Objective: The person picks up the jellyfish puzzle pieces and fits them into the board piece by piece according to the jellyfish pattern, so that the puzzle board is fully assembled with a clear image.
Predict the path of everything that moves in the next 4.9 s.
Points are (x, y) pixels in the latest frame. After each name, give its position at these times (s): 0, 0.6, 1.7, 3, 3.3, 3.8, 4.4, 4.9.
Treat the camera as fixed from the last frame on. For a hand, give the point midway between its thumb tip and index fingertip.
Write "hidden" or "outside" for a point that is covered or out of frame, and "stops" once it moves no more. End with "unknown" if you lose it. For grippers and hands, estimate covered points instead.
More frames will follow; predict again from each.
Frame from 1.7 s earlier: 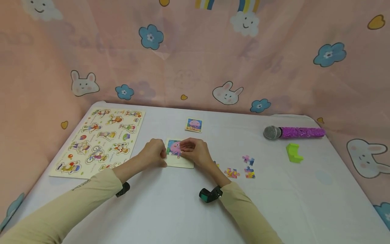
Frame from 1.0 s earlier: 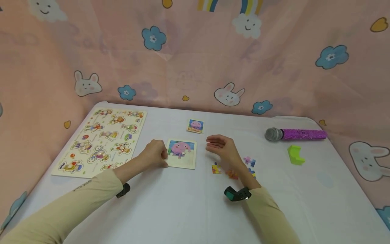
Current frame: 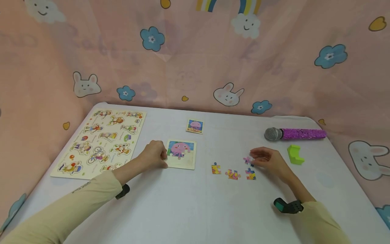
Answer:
pink and blue jigsaw piece: (249, 161) (250, 161) (252, 159) (221, 151) (211, 150) (194, 152) (189, 152) (189, 151)
right hand: (256, 156) (258, 161) (262, 157) (230, 150) (220, 150) (206, 150) (197, 150) (197, 151)

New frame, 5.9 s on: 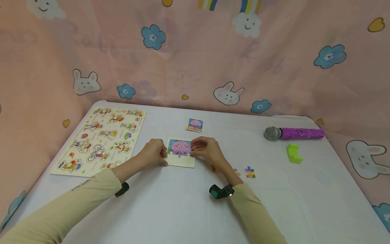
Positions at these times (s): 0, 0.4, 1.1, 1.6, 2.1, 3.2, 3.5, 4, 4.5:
yellow corner jigsaw piece: (215, 168) (215, 168) (216, 168) (209, 158) (185, 158) (170, 158) stops
right hand: (197, 148) (214, 150) (224, 166) (217, 157) (195, 156) (178, 156) (178, 156) (178, 154) (186, 150)

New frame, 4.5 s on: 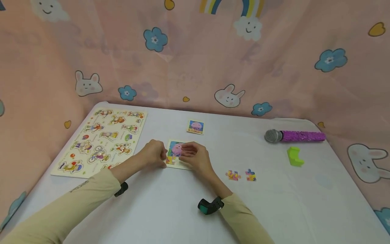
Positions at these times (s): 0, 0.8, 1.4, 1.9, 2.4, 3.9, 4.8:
orange and pink jigsaw piece: (233, 176) (233, 176) (233, 176) (233, 175) (230, 168) (180, 161) (179, 161)
right hand: (187, 152) (224, 154) (243, 166) (240, 174) (238, 166) (189, 158) (187, 160)

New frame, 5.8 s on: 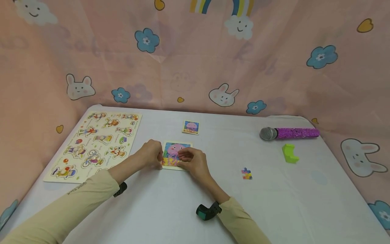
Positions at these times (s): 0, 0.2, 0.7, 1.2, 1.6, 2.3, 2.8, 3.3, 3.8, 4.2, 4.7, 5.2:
blue, yellow and pink corner jigsaw piece: (247, 174) (247, 174) (247, 174) (247, 174) (247, 174) (246, 174) (244, 170) (234, 168) (220, 164) (207, 162) (194, 159) (185, 163)
right hand: (183, 158) (183, 158) (189, 157) (221, 155) (247, 157) (255, 172) (253, 169) (245, 166) (230, 163) (217, 160) (204, 158) (195, 161)

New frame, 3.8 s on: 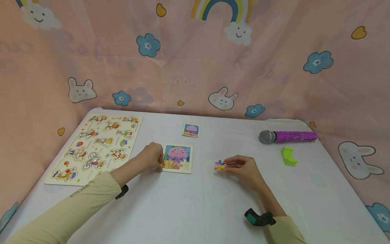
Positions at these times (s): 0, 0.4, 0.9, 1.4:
blue, yellow and pink corner jigsaw piece: (220, 166) (207, 164) (195, 161) (186, 165)
right hand: (230, 165) (217, 162) (204, 160) (195, 163)

